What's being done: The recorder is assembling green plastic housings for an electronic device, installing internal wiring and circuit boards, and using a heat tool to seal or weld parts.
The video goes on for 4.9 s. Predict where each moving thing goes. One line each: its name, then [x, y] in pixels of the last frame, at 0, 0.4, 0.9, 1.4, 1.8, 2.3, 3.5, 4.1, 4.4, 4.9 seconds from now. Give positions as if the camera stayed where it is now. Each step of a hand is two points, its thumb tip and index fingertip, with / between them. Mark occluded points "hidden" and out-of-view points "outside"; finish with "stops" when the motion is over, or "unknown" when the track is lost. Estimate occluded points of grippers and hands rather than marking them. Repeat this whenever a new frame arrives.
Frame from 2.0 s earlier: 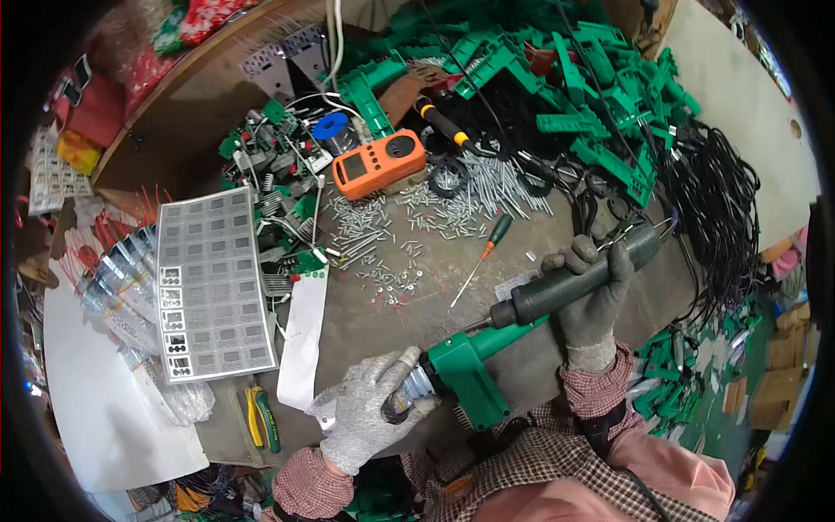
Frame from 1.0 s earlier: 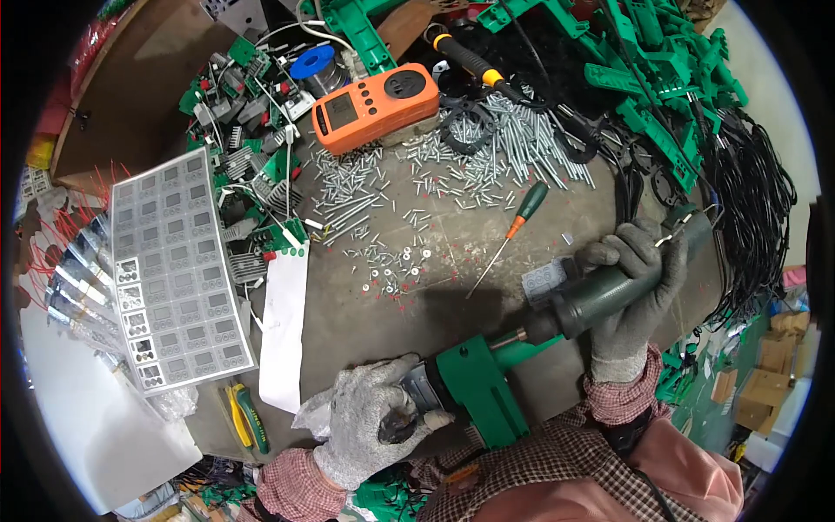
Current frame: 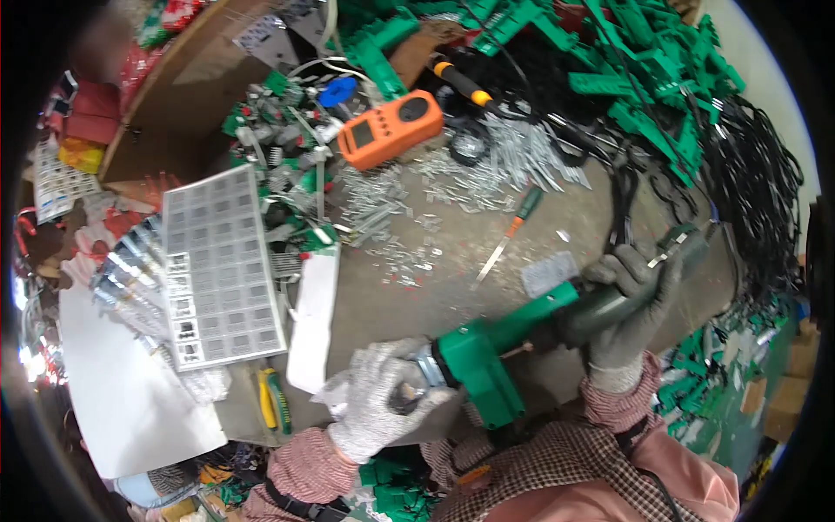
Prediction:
dark green electric screwdriver: [611, 303] [642, 283] [689, 231] stops
assembled green heat gun: [472, 361] [482, 390] [482, 390] [482, 390] [482, 390] [475, 375] [483, 395] hidden hidden hidden
white sticker backing strip: [313, 320] [313, 320] [318, 282] [411, 374] [414, 402] [275, 269] [291, 282] stops
left hand: [449, 394]/[415, 382] [398, 346]/[372, 310] [313, 320]/[308, 295] [385, 307]/[386, 287] [375, 326]/[368, 301] [322, 321]/[294, 272] [546, 364]/[552, 336] [409, 493]/[408, 486] [372, 446]/[382, 447] [125, 307]/[118, 300]
right hand: [680, 257]/[651, 251] [694, 228]/[656, 202] [627, 253]/[629, 210] [415, 339]/[412, 279] [399, 328]/[388, 304] [495, 337]/[500, 326] [672, 408]/[676, 366] [480, 364]/[465, 360] [486, 377]/[469, 372] [473, 409]/[453, 395]

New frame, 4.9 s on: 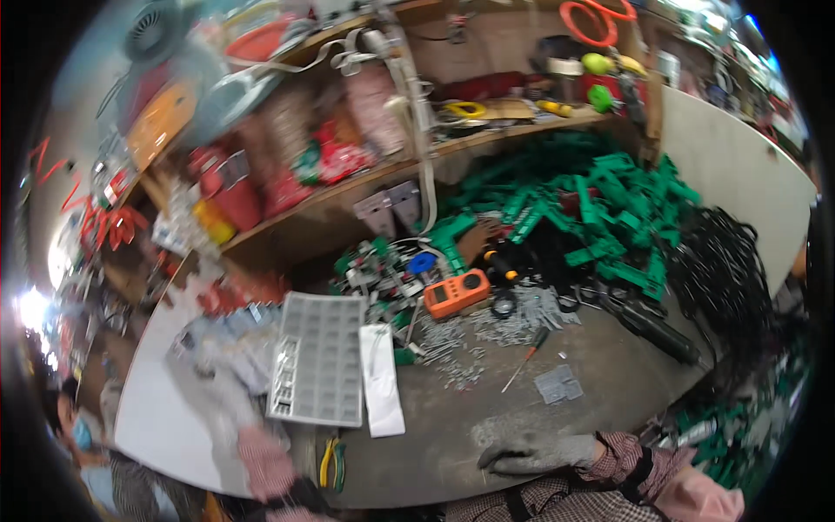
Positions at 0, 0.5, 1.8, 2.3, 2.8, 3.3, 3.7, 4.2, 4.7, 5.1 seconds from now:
bubble-wrapped metal heating barrel: hidden [446, 459] [452, 453] [487, 449] [487, 449] [487, 449] [487, 449] [457, 457] [430, 463] [426, 465]
green plastic housing half: hidden hidden hidden [561, 412] [561, 412] [563, 421] [560, 421] [551, 422] [532, 409] [511, 413]
black plastic ring: hidden hidden hidden [522, 426] [522, 426] [522, 426] [522, 426] [512, 434] [503, 441] [497, 442]
long silver screws: hidden hidden hidden hidden [564, 362] [563, 396] [562, 401] hidden hidden hidden
left hand: [219, 358]/[209, 351] [512, 449]/[510, 420] [533, 455]/[520, 423] [538, 347]/[539, 332] [555, 357]/[556, 344] [563, 408]/[569, 384] [556, 415]/[569, 395] [538, 437]/[544, 391] [504, 466]/[492, 414] [503, 465]/[496, 426]
right hand: [499, 471]/[484, 465] [559, 317]/[553, 304] [588, 228]/[583, 215] [587, 331]/[591, 323] [592, 384]/[583, 373] [582, 434]/[569, 431] [579, 435]/[569, 428] [566, 443]/[555, 427] [555, 433]/[554, 409] [542, 438]/[539, 410]

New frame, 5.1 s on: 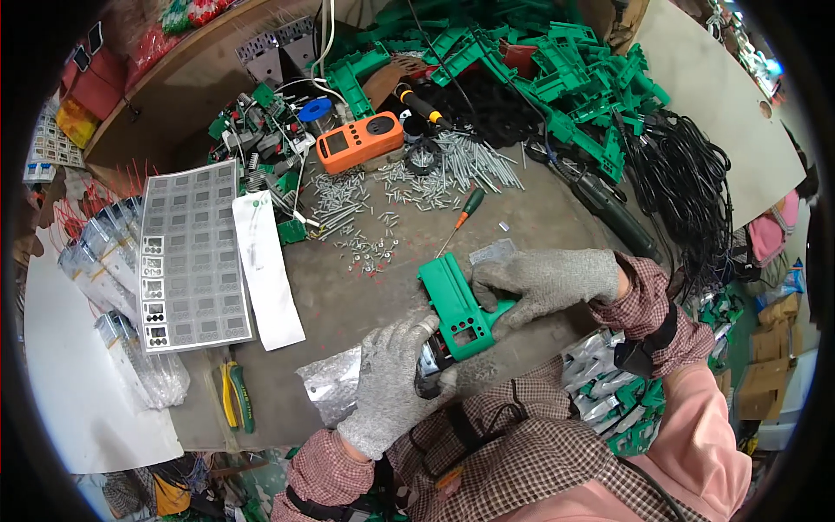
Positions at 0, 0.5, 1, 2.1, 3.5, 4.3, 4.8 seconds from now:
dark green electric screwdriver: [613, 213] [613, 213] [608, 231] [560, 260] [573, 274] [587, 170] [597, 197]
bubble-wrapped metal heating barrel: [346, 382] [343, 379] [349, 373] [347, 374] [338, 378] [359, 367] [370, 361]
green plastic housing half: [462, 313] [455, 319] [461, 315] [451, 323] [441, 314] [477, 331] [471, 330]
left hand: [443, 372]/[432, 322] [447, 369]/[425, 322] [450, 365]/[428, 321] [449, 377]/[428, 324] [402, 387]/[427, 357] [399, 333]/[410, 303] [247, 157]/[251, 156]
right hand: [497, 343]/[491, 303] [563, 232]/[569, 202] [647, 208]/[617, 179] [624, 217]/[592, 208] [637, 238]/[607, 227] [591, 200]/[594, 157] [526, 220]/[519, 181]

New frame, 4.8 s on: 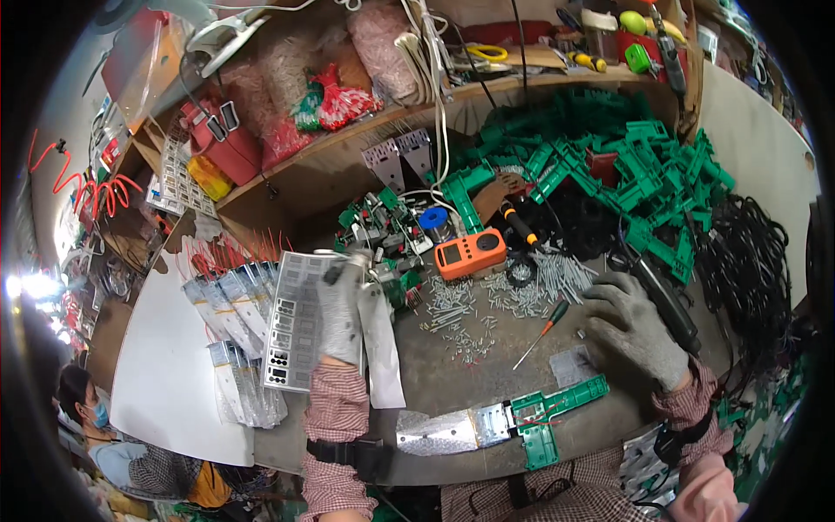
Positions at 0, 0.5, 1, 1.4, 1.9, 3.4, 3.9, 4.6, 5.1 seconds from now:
bubble-wrapped metal heating barrel: [450, 432] [450, 432] [450, 432] [414, 422] [423, 428] [461, 439] [462, 439] [460, 440] [419, 436]
green plastic housing half: [538, 418] [538, 418] [538, 418] [543, 417] [540, 417] [529, 442] [530, 435] [529, 438] [538, 454]
left hand: [377, 259]/[379, 257] [458, 312]/[448, 285] [429, 348]/[434, 315] [529, 427]/[546, 398] [535, 429]/[542, 393] [484, 454]/[478, 416] [484, 455]/[479, 416] [481, 457]/[479, 420] [506, 451]/[499, 391]
right hand: [593, 329]/[590, 295] [475, 321]/[472, 277] [585, 352]/[571, 320] [584, 414]/[567, 384] [603, 404]/[585, 383] [545, 429]/[531, 417] [542, 425]/[525, 408] [543, 422]/[526, 406] [521, 423]/[511, 403]

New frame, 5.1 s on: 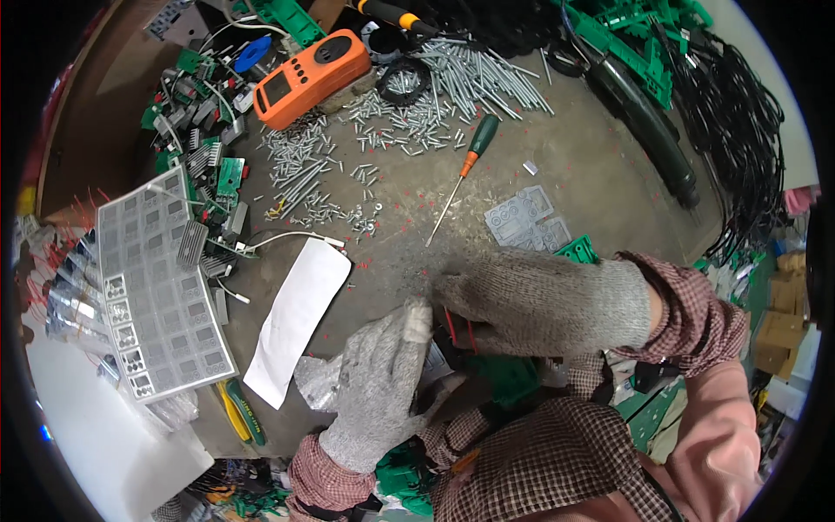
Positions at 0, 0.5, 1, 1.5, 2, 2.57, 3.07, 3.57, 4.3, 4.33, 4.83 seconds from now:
bubble-wrapped metal heating barrel: [333, 380] [354, 376] [352, 380] [348, 380] [350, 384] [349, 384] [348, 382] [347, 382] [369, 365] stops
green plastic housing half: [501, 368] [502, 365] [494, 347] [499, 335] [502, 336] [504, 339] [504, 337] [502, 348] [492, 356] stops
circuit board with heat sink and red switch: hidden hidden [540, 324] [516, 343] [512, 347] [512, 351] [511, 351] [503, 362] [494, 371] stops
left hand: [455, 378]/[415, 302] [482, 337]/[444, 255] [476, 347]/[453, 267] [479, 337]/[455, 267] [463, 323]/[456, 270] [460, 324]/[452, 271] [458, 325]/[453, 267] [461, 339]/[447, 270] [462, 410]/[467, 415] [462, 411]/[467, 415] [474, 406]/[485, 400]
right hand: [466, 343]/[440, 307] [479, 302]/[471, 267] [520, 297]/[504, 270] [504, 314]/[487, 278] [507, 325]/[486, 286] [505, 330]/[478, 290] [503, 328]/[474, 290] [490, 326]/[473, 297] [491, 347]/[471, 306] stops

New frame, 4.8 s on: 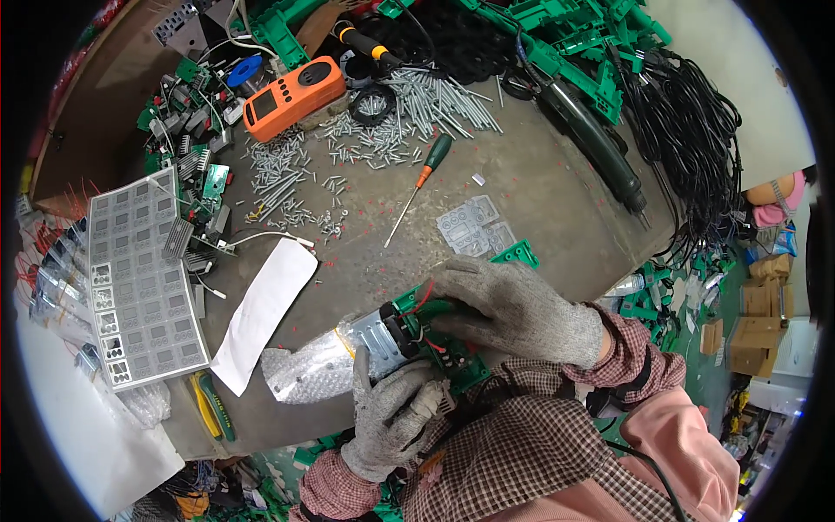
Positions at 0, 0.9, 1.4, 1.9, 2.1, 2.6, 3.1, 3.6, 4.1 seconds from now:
bubble-wrapped metal heating barrel: [333, 359] [308, 369] [298, 381] [290, 387] [294, 389] [300, 387] [301, 397] [302, 399] [367, 388]
green plastic housing half: [446, 337] [437, 319] [437, 319] [441, 324] [444, 322] [438, 330] [433, 328] [432, 326] [430, 337]
bundled black power cord: hidden [633, 87] [564, 102] [526, 115] [544, 123] [540, 124] [514, 130] [534, 126] [577, 128]
left hand: [435, 399]/[444, 388] [402, 389]/[369, 332] [396, 363]/[368, 301] [418, 342]/[422, 277] [423, 365]/[453, 333] [419, 354]/[433, 322] [418, 353]/[433, 327] [416, 353]/[431, 328] [419, 218]/[413, 194]
right hand: [444, 329]/[426, 296] [627, 122]/[635, 109] [569, 85]/[557, 62] [583, 328]/[573, 295] [615, 303]/[617, 280] [581, 331]/[567, 311] [548, 298]/[539, 289] [581, 344]/[580, 343] [427, 221]/[395, 182]

